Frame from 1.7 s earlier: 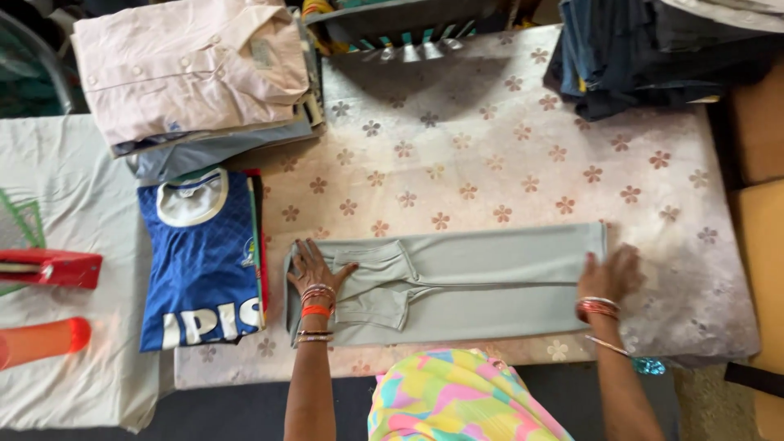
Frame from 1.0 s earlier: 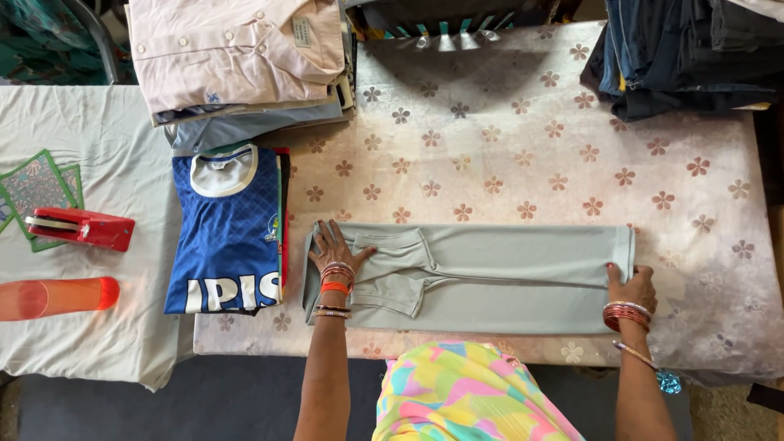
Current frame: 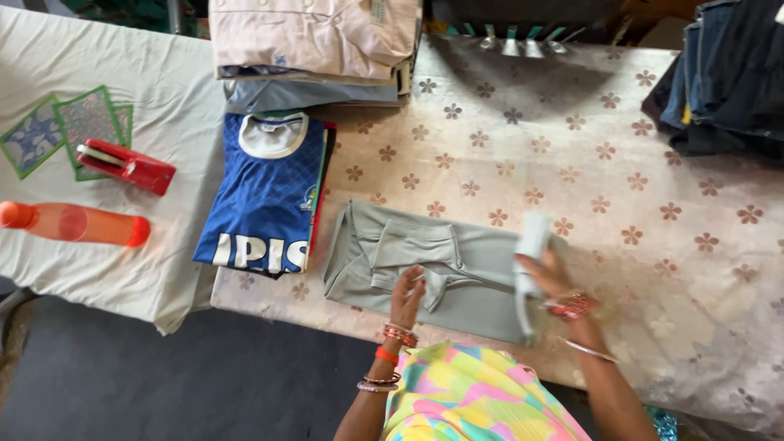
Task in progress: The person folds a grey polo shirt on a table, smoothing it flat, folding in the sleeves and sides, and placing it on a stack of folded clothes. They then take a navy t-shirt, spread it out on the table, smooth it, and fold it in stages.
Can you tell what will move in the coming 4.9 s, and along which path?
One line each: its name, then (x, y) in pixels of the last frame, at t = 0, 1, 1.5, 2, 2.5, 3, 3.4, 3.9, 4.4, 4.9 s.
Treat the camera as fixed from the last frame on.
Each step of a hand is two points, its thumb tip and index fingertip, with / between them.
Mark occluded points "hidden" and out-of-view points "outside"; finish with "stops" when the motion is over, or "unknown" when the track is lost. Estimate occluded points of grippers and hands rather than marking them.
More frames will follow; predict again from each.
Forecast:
grey polo shirt: (439, 271) (414, 258) (402, 262) (407, 261) (456, 258) (489, 250) stops
left hand: (426, 284)/(422, 268) (344, 317)/(337, 306) (372, 301)/(363, 290) (476, 320)/(484, 314) (525, 332)/(532, 324) (462, 283)/(461, 256) (437, 263)/(429, 227) (479, 243)/(471, 209) (448, 199)/(446, 176) (433, 188)/(439, 186)
right hand: (518, 257)/(524, 246) (357, 258)/(372, 226) (439, 230)/(440, 215) (482, 231)/(485, 226) (551, 230)/(552, 228) (511, 270)/(529, 239) (519, 304)/(537, 273) (497, 259)/(511, 228) (544, 238)/(565, 215) (562, 236)/(569, 234)

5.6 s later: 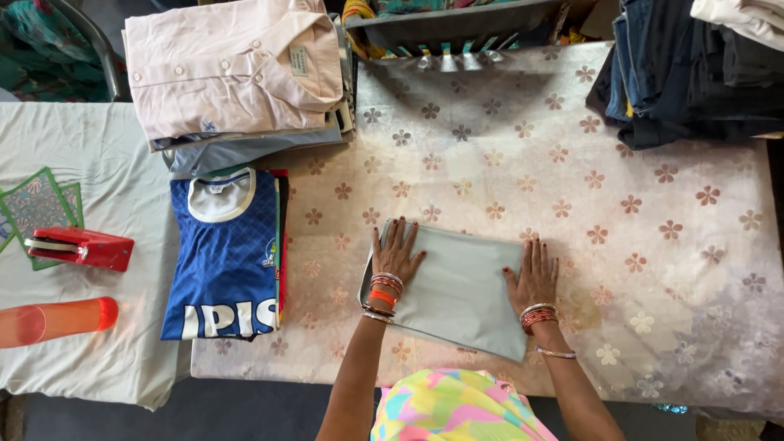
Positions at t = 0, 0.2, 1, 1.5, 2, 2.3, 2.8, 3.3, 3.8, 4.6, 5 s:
grey polo shirt: (456, 287) (456, 287) (456, 287) (458, 287) (440, 281) (423, 318) (430, 287) (434, 270) (441, 276) stops
left hand: (425, 251)/(414, 221) (427, 251)/(415, 223) (418, 303)/(411, 283) (413, 282)/(422, 296) (404, 272)/(430, 290) (396, 269)/(419, 273) (385, 276)/(395, 261) (357, 280)/(385, 267) (361, 301)/(367, 285) (376, 308)/(366, 298) (378, 317)/(366, 306)
right hand: (505, 266)/(530, 239) (505, 266)/(533, 241) (514, 311)/(543, 293) (523, 297)/(543, 294) (464, 286)/(468, 267) (441, 388)/(420, 374) (516, 317)/(493, 313) (516, 295)/(506, 289) (531, 304)/(535, 293) (514, 321)/(525, 316) (512, 334)/(536, 311)

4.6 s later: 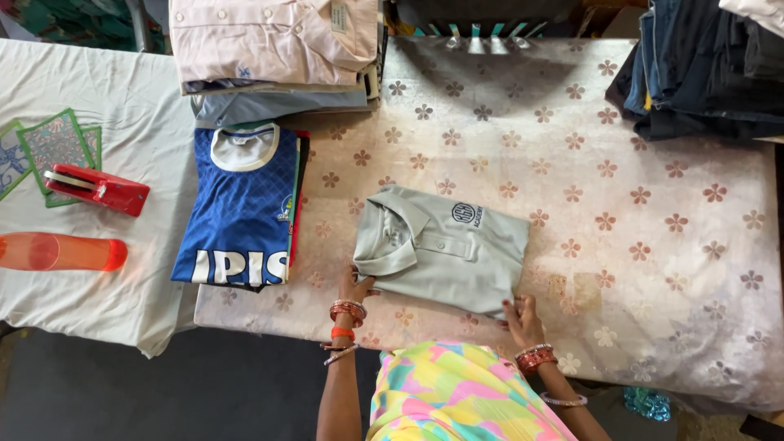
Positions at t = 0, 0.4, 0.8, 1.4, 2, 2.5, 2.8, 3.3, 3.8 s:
left hand: (372, 276)/(364, 267) (374, 286)/(363, 274) (404, 274)/(397, 245) (445, 308)/(450, 276) (445, 251)/(436, 217) (445, 251)/(428, 211) (449, 270)/(443, 235) (394, 326)/(386, 293) (376, 314)/(363, 300)
right hand: (506, 302)/(516, 299) (503, 312)/(528, 293) (487, 287)/(509, 261) (491, 283)/(516, 255) (508, 223)/(525, 197) (484, 321)/(479, 292) (502, 350)/(499, 319) (486, 307)/(489, 275) (502, 294)/(530, 272)

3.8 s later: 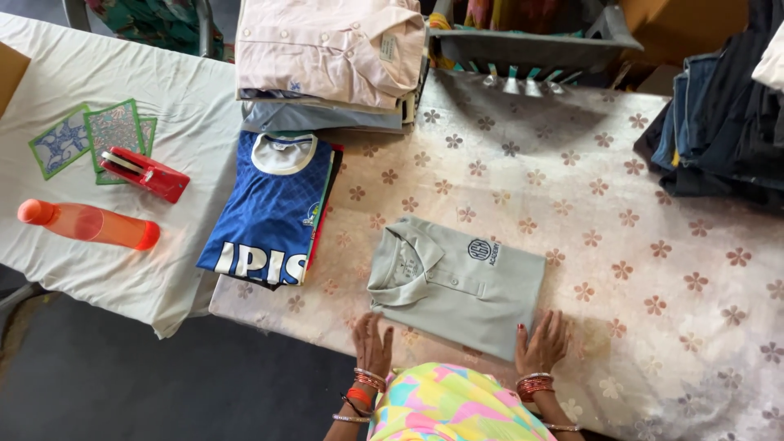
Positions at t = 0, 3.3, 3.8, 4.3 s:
right hand: (518, 325)/(549, 307) (327, 145)/(324, 127) unknown

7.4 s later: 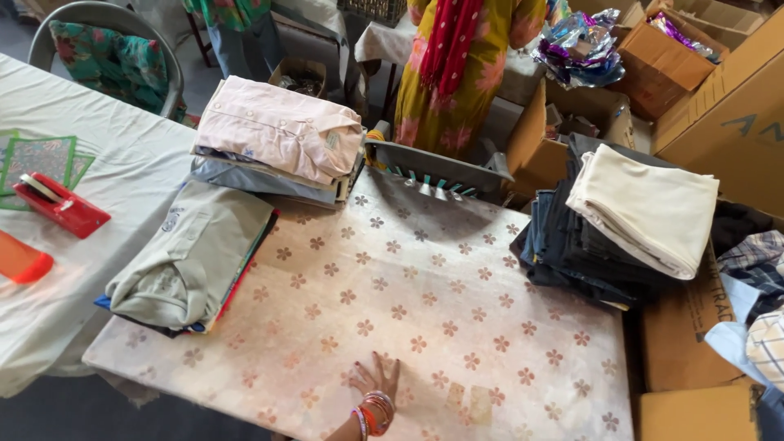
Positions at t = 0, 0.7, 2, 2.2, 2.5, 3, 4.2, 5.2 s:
navy printed t-shirt: hidden (388, 312) (364, 334) (354, 338) (314, 362) (311, 374) (354, 363) (443, 393)
left hand: (386, 397)/(393, 358) (294, 357)/(306, 353) unknown
right hand: (769, 398)/(742, 371) (350, 390)/(347, 378) (449, 334)/(473, 325) (427, 334)/(436, 332) (350, 394)/(350, 384) (378, 401)/(406, 360) (470, 364)/(468, 352) (554, 412)/(552, 417)

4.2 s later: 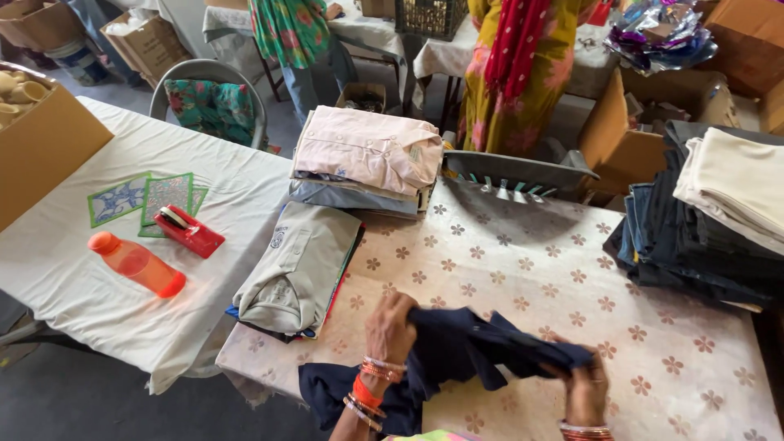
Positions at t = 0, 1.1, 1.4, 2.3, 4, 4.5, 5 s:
navy printed t-shirt: (456, 355) (569, 376) (671, 393) (645, 329) (676, 402) outside outside
left hand: (409, 320)/(416, 311) (510, 379)/(514, 314) (518, 324)/(537, 301) (493, 204)/(489, 200) (547, 295)/(554, 293) outside outside/(653, 440)
right hand: (573, 359)/(570, 347) (714, 388)/(709, 395) outside outside unknown

